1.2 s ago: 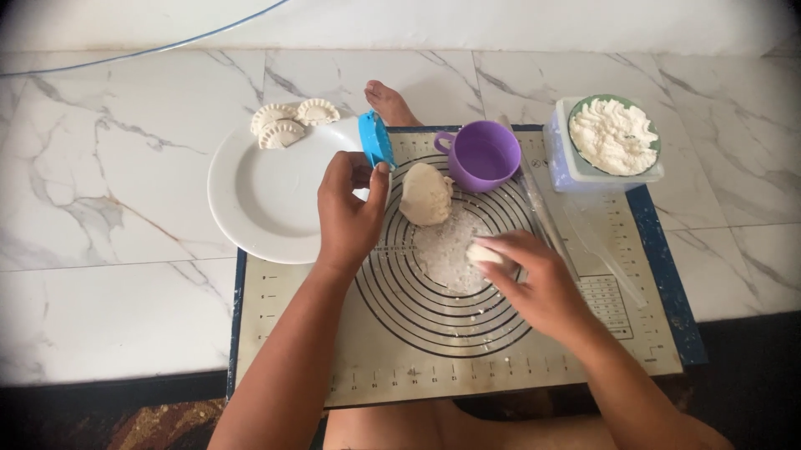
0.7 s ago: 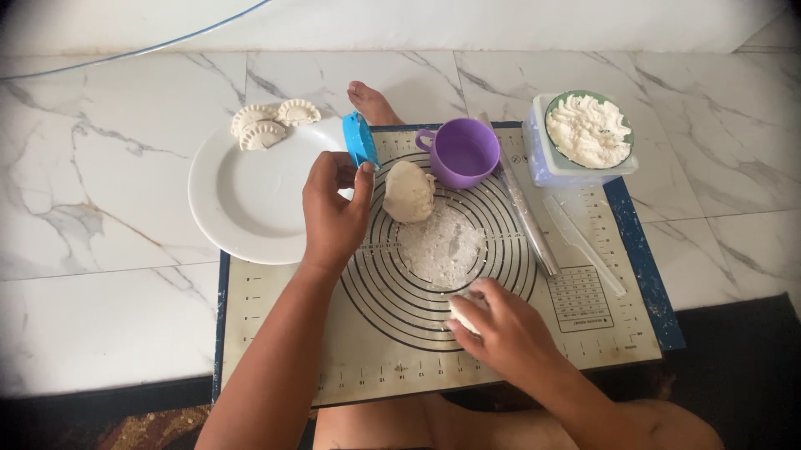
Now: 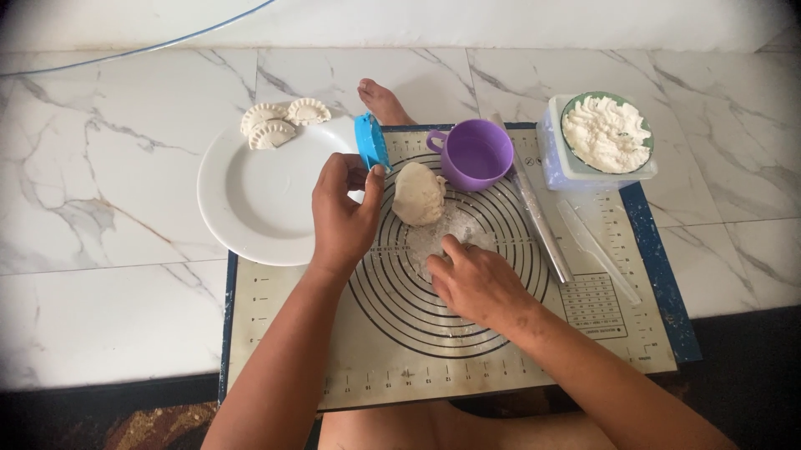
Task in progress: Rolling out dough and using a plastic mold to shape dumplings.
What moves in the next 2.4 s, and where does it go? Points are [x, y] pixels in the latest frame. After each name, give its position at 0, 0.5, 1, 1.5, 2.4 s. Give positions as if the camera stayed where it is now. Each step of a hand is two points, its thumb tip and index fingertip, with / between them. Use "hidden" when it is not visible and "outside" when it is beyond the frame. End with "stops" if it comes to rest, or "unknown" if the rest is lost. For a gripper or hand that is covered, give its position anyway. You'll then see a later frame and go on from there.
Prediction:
small piece of dough: hidden hidden [495, 256] [484, 266] [465, 285]
right hand: [440, 272]/[436, 265] [440, 267]/[437, 265] [486, 249]/[489, 245] [449, 255]/[454, 252] [461, 277]/[466, 269]

